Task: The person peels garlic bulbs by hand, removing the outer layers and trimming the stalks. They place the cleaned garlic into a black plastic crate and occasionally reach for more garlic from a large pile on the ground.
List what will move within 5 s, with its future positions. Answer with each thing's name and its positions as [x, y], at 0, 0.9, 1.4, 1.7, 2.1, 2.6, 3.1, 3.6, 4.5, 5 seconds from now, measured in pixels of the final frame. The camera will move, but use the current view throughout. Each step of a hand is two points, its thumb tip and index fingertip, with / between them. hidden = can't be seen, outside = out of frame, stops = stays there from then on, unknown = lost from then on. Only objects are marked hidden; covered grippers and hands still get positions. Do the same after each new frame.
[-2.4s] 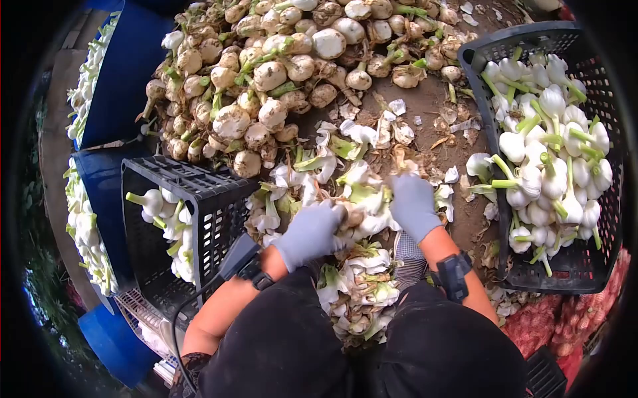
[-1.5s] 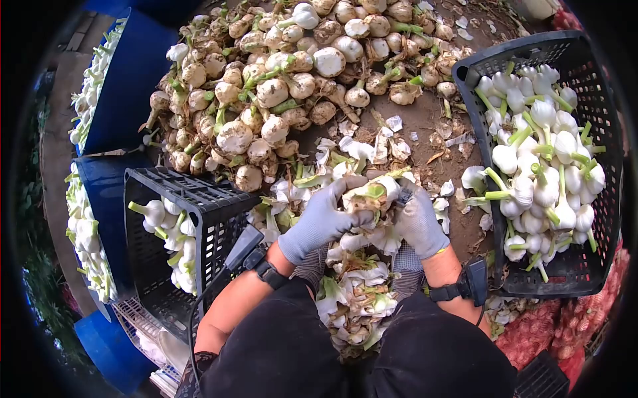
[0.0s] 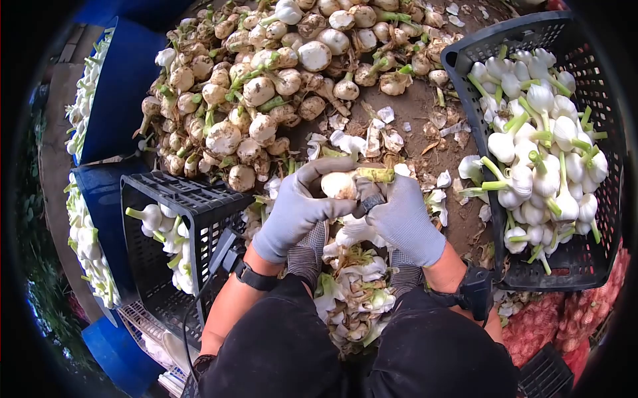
small knife: [367, 206] [381, 212] [392, 197] [380, 202] [364, 209] [368, 200] [371, 193] [395, 200] hidden hidden
garlic bulb with stalk: [340, 185] [340, 181] [347, 190] [314, 170] [320, 183] hidden hidden hidden hidden hidden
garlic bulb with stalk: hidden hidden hidden hidden hidden hidden [350, 187] [351, 176] [331, 137] [591, 120]
garlic bulb with stalk: [394, 83] [394, 83] [394, 83] [394, 83] [394, 83] [394, 83] [394, 83] [394, 83] [394, 83] [399, 64]
left hand: [349, 204]/[347, 159] [356, 196]/[347, 160] [360, 197]/[352, 156] [323, 171]/[327, 161] [295, 154]/[313, 165] [179, 225]/[164, 204] [353, 209]/[342, 165] [321, 154]/[363, 150] [314, 109]/[341, 107] [334, 87]/[339, 72]
right hand: [358, 192]/[355, 185] [363, 211]/[358, 197] [377, 182]/[364, 168] [426, 216]/[417, 195] [346, 211]/[349, 193] [337, 209]/[323, 207] [359, 185]/[355, 187] [388, 181]/[382, 167] [372, 285]/[354, 281] [407, 83]/[397, 57]

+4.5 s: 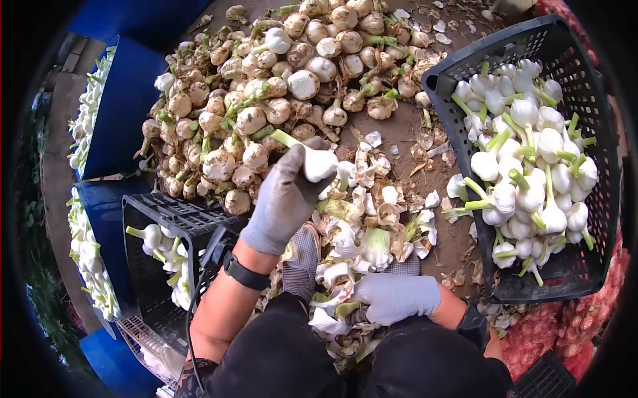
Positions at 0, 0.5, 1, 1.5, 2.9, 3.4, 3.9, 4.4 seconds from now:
black plastic crate of peeled garlic: [524, 164] [524, 164] [524, 164] [524, 164] [524, 164] [524, 164] [530, 163] [504, 163]
small knife: hidden hidden [366, 186] [354, 202] hidden [358, 226] [532, 327] [542, 302]
garlic bulb with stalk: [319, 164] [577, 128] [577, 128] [577, 128] [577, 128] [577, 128] hidden hidden
garlic bulb with stalk: [380, 107] [385, 88] [330, 185] [320, 190] [299, 176] [320, 175] hidden hidden
left hand: [297, 142]/[324, 138] [313, 123]/[320, 106] [355, 208]/[341, 158] [332, 205]/[332, 168] [293, 169]/[311, 157] [292, 151]/[311, 145] [473, 74]/[449, 38] [448, 94]/[446, 78]
right hand: [358, 303]/[341, 300] [391, 108]/[381, 83] [350, 171]/[346, 168] [354, 206]/[361, 201] [362, 280]/[358, 275] [332, 217]/[320, 223] [539, 302]/[543, 291] [549, 290]/[554, 285]

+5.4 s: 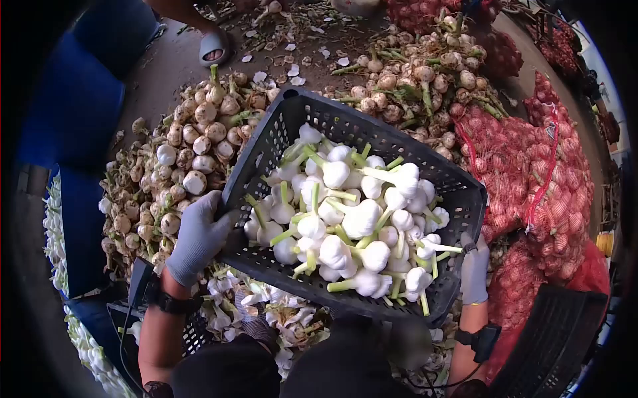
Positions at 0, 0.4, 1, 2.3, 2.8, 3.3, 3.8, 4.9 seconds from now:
black plastic crate of peeled garlic: [351, 211] [350, 212] [350, 191] [338, 216] [346, 214] [351, 214] [353, 211] [354, 206]
small knife: [469, 246] hidden hidden hidden hidden hidden hidden [464, 262]
left hand: [233, 214]/[228, 211] [256, 177]/[258, 160] [262, 127]/[266, 110] [232, 175]/[233, 152] [229, 185]/[233, 163] [231, 180]/[235, 156] [229, 180]/[230, 159] [217, 232]/[228, 221]
right hand: [465, 233]/[462, 231] [441, 179]/[420, 178] [433, 268]/[415, 265] [442, 198]/[438, 190] [447, 183]/[443, 171] [462, 202]/[464, 197] [456, 160]/[461, 151] [466, 243]/[449, 232]

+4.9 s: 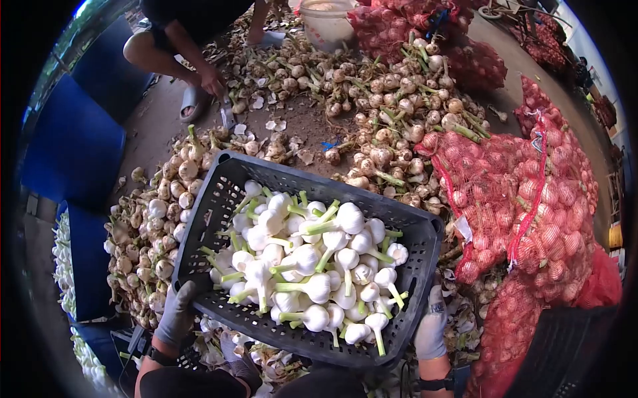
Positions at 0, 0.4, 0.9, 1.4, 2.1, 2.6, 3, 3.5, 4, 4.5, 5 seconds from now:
black plastic crate of peeled garlic: [309, 261] [303, 258] [307, 207] [304, 235] [309, 233] [306, 232] [321, 226] [281, 79] stops
small knife: [437, 306] [407, 326] [411, 277] [378, 343] [427, 279] [452, 235] [379, 293] [284, 344] [263, 332] [243, 320] [225, 307]
garlic bulb with stalk: hidden hidden hidden hidden hidden hidden hidden hidden hidden [264, 224] [210, 314]
left hand: [188, 282]/[202, 272] [241, 314]/[241, 296] [247, 221]/[246, 205] [193, 245]/[195, 229] [207, 265]/[205, 247] [220, 292]/[220, 277] [222, 320]/[223, 307] [270, 373]/[279, 368] [211, 325]/[214, 328] [204, 314]/[206, 308] [214, 324]/[204, 298]
right hand: [438, 288]/[422, 276] [401, 318]/[421, 284] [406, 270]/[423, 239] [368, 327]/[396, 292] [423, 288]/[415, 282] [446, 226]/[433, 213] [383, 321]/[382, 311] [273, 341]/[264, 330] [245, 343]/[240, 334] [263, 249]/[262, 240] [217, 308]/[215, 308]

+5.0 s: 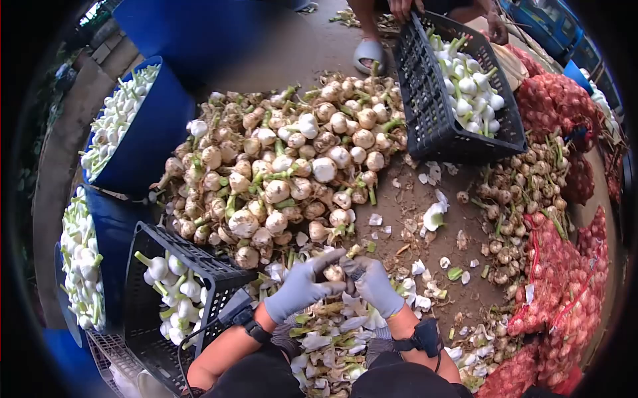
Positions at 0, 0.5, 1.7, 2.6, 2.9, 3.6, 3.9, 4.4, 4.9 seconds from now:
garlic bulb with stalk: [335, 272] [324, 282] [285, 257] hidden hidden hidden hidden hidden hidden
garlic bulb with stalk: hidden hidden hidden [321, 262] [318, 273] [316, 268] [315, 272] [313, 285] [302, 269]
garlic bulb with stalk: hidden hidden hidden hidden hidden hidden hidden [329, 285] [319, 268]
left hand: [343, 287]/[340, 253] [327, 289]/[328, 263] [276, 253]/[291, 242] [328, 279]/[324, 249] [327, 288]/[327, 257] [309, 272]/[312, 252] [321, 275]/[318, 247] [328, 293]/[331, 279] [315, 272]/[319, 262]
right hand: [346, 268]/[337, 266] [333, 278]/[326, 279] [336, 318]/[343, 311] [348, 257]/[343, 257] [335, 266]/[331, 274] [331, 284]/[324, 278] [339, 285]/[333, 274] [367, 272]/[368, 265] [355, 253]/[353, 245]

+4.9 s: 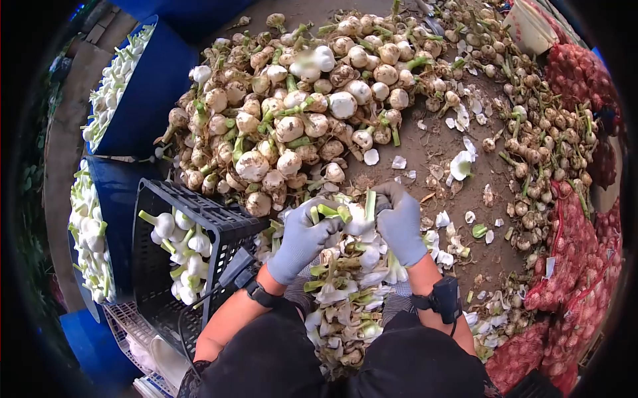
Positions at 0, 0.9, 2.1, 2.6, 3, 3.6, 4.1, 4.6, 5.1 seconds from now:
small knife: hidden hidden [380, 214] [371, 229] [362, 230] hidden hidden [338, 260] [324, 270]
garlic bulb with stalk: [317, 216] [322, 239] hidden hidden hidden hidden hidden hidden hidden
garlic bulb with stalk: hidden hidden [350, 205] [340, 218] [331, 220] [331, 223] [300, 202] [239, 210] [182, 208]
left hand: [331, 219]/[337, 208] [322, 203]/[340, 203] [364, 224]/[356, 186] [350, 232]/[345, 198] [319, 206]/[335, 198] [341, 220]/[337, 204] [283, 193]/[304, 184] [215, 197]/[225, 186] [167, 202]/[163, 192]
right hand: [378, 198]/[375, 189] [364, 228]/[349, 190] [367, 200]/[360, 196] [357, 216]/[350, 220] [356, 223]/[355, 213] [353, 233]/[346, 222] [341, 292]/[336, 280] [311, 253]/[301, 250] [308, 250]/[271, 244]

